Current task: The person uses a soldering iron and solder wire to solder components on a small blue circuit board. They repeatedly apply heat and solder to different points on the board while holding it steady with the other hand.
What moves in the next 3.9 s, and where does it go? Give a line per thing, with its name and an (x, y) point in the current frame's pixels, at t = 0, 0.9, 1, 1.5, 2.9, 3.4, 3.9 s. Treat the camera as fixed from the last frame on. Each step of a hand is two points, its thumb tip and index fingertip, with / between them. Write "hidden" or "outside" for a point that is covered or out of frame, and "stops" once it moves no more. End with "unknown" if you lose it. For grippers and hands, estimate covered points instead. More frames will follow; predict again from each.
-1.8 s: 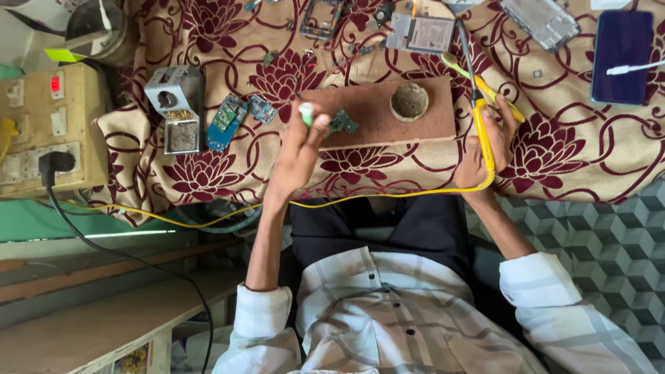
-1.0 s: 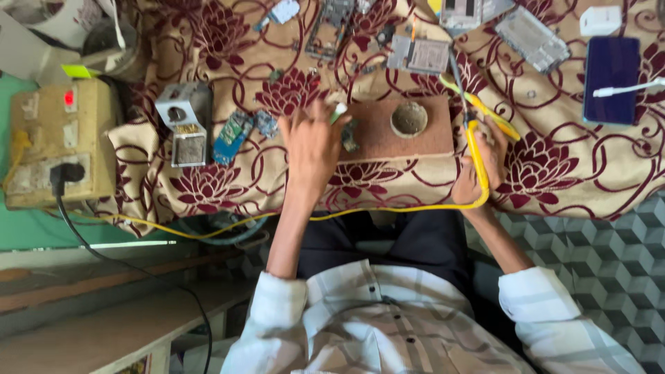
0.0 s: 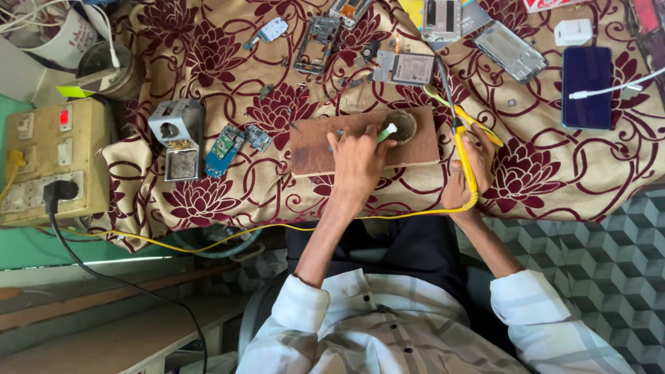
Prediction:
green screwdriver with white cap: (384, 134) (331, 155) (334, 161) (292, 121) (318, 136) (301, 133) (313, 140)
small blue circuit board: (339, 139) (345, 149) (347, 150) (348, 145) (351, 154) (343, 148) (344, 151)
left hand: (392, 140)/(378, 129) (338, 158)/(328, 150) (341, 166)/(328, 153) (297, 122)/(308, 117) (326, 137)/(330, 129) (311, 128)/(316, 121) (321, 137)/(324, 135)

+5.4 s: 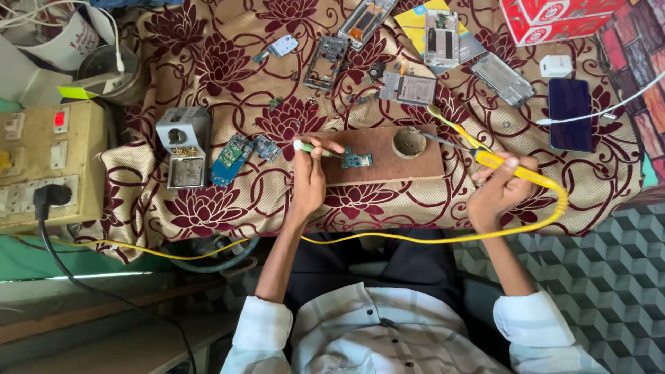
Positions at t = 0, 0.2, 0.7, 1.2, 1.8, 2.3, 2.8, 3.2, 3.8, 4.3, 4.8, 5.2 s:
yellow soldering iron: (489, 160) (479, 157) (464, 161) (469, 162) (420, 181) (443, 170) (439, 175) (437, 177) (439, 176) (440, 177) (451, 172) (478, 166)
left hand: (313, 146)/(321, 147) (316, 144)/(320, 145) (316, 145)/(321, 147) (311, 147)/(321, 140) (318, 147)/(323, 135) stops
right hand: (511, 159)/(500, 160) (499, 151)/(487, 153) (479, 154)/(471, 158) (494, 167)/(475, 157) (422, 189)/(429, 178) (460, 167)/(445, 162) (456, 173)/(440, 171) (451, 173)/(440, 172) (450, 172)/(442, 171) (450, 173)/(441, 173) (468, 167)/(456, 169) (494, 158)/(482, 160)

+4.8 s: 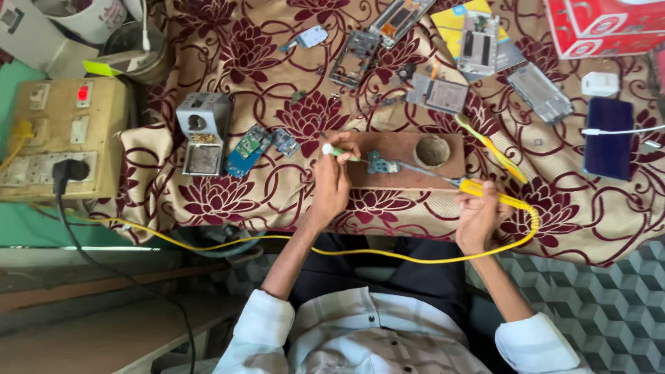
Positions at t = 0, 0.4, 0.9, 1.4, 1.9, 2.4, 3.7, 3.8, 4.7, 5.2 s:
yellow soldering iron: (473, 188) (502, 186) (499, 173) (462, 192) (467, 188) (461, 194) (441, 161) (449, 169) (502, 173) (468, 187)
right hand: (491, 185)/(479, 185) (522, 179)/(508, 179) (518, 165)/(505, 166) (480, 191)/(468, 183) (483, 187)/(473, 180) (472, 192)/(467, 188) (443, 150)/(446, 163) (452, 158)/(452, 169) (522, 164)/(508, 174) (486, 186)/(471, 182)

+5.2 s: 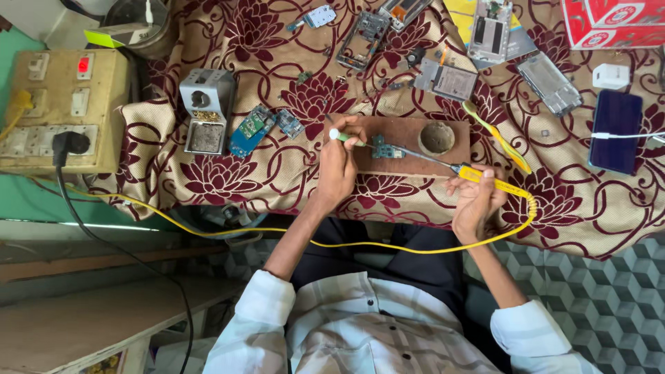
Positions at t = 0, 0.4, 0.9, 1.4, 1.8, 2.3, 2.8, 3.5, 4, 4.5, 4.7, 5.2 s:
yellow soldering iron: (473, 175) (468, 180) (467, 180) (456, 160) (453, 130) (459, 148) (513, 170) (478, 184) (472, 184) (456, 186) (448, 194) (450, 190)
green screwdriver with white cap: (346, 138) (345, 137) (345, 141) (347, 136) (350, 135) (343, 130) (344, 132) (345, 119) (358, 132) (357, 136) (382, 118) (345, 131)
left hand: (349, 136)/(354, 120) (350, 137)/(355, 122) (349, 135)/(354, 120) (348, 139)/(353, 118) (348, 141)/(356, 118) (348, 132)/(352, 116) (342, 130)/(351, 117) (347, 120)/(356, 113) (356, 129)/(367, 125) (358, 137)/(367, 130) (380, 122)/(386, 110) (342, 134)/(352, 127)
right hand: (491, 174)/(476, 170) (486, 177)/(473, 176) (479, 175)/(474, 178) (464, 151)/(468, 160) (446, 118)/(463, 143) (467, 139)/(463, 152) (536, 165)/(518, 168) (501, 185)/(485, 183) (485, 181)/(473, 180) (466, 189)/(463, 183) (456, 198)/(454, 189) (459, 194)/(457, 189)

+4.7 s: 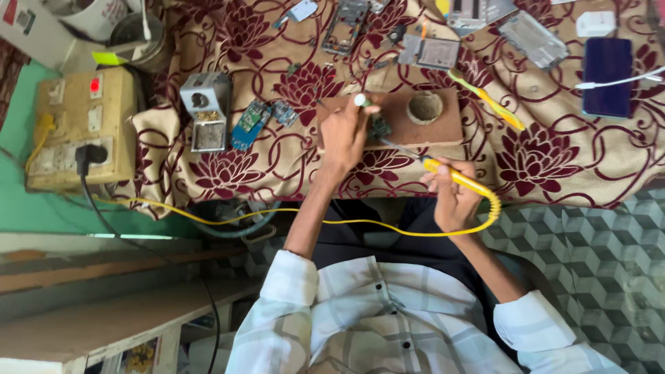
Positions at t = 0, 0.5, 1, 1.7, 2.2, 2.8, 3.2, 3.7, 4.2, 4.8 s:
yellow soldering iron: (436, 168) (439, 164) (428, 172) (442, 166) (439, 169) (447, 166) (442, 168) (475, 164) (478, 135) (453, 156)
green screwdriver with white cap: (365, 104) (331, 120) (326, 119) (330, 124) (332, 129) (331, 128) (328, 130) stops
small blue circuit board: (378, 127) (366, 129) (368, 132) (367, 132) (367, 138) stops
left hand: (363, 107)/(368, 96) (329, 124)/(337, 116) (323, 121)/(330, 115) (329, 126)/(337, 118) (328, 128)/(340, 121) (331, 129)/(336, 122) (327, 127)/(336, 123) (329, 130)/(336, 123) (327, 128)/(335, 126) (327, 134)/(337, 130)
right hand: (443, 171)/(442, 163) (447, 168)/(446, 163) (433, 175)/(432, 167) (451, 171)/(449, 164) (449, 168)/(446, 166) (456, 165)/(452, 166) (453, 166)/(449, 167) (489, 158)/(486, 160) (487, 129)/(481, 131) (454, 165)/(459, 154)

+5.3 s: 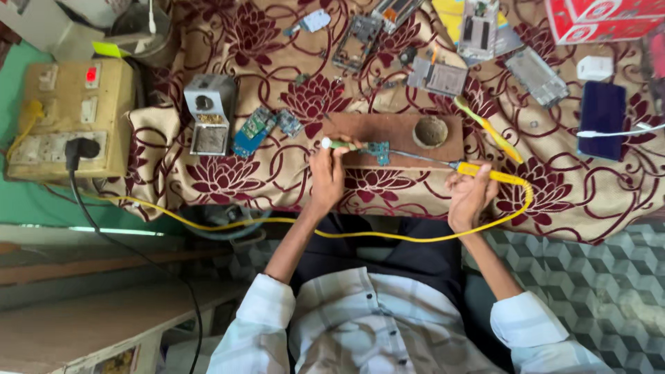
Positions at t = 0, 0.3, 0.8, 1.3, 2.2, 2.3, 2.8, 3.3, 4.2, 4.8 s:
yellow soldering iron: (470, 169) (464, 172) (461, 175) (455, 181) (425, 159) (426, 152) (423, 150) (433, 149) (477, 163) (488, 147)
right hand: (487, 171)/(471, 166) (480, 171)/(465, 165) (475, 172)/(463, 170) (464, 175)/(456, 178) (422, 151)/(428, 161) (424, 145)/(429, 156) (418, 140)/(426, 155) (425, 140)/(432, 155) (491, 152)/(484, 170) (498, 139)/(491, 148)

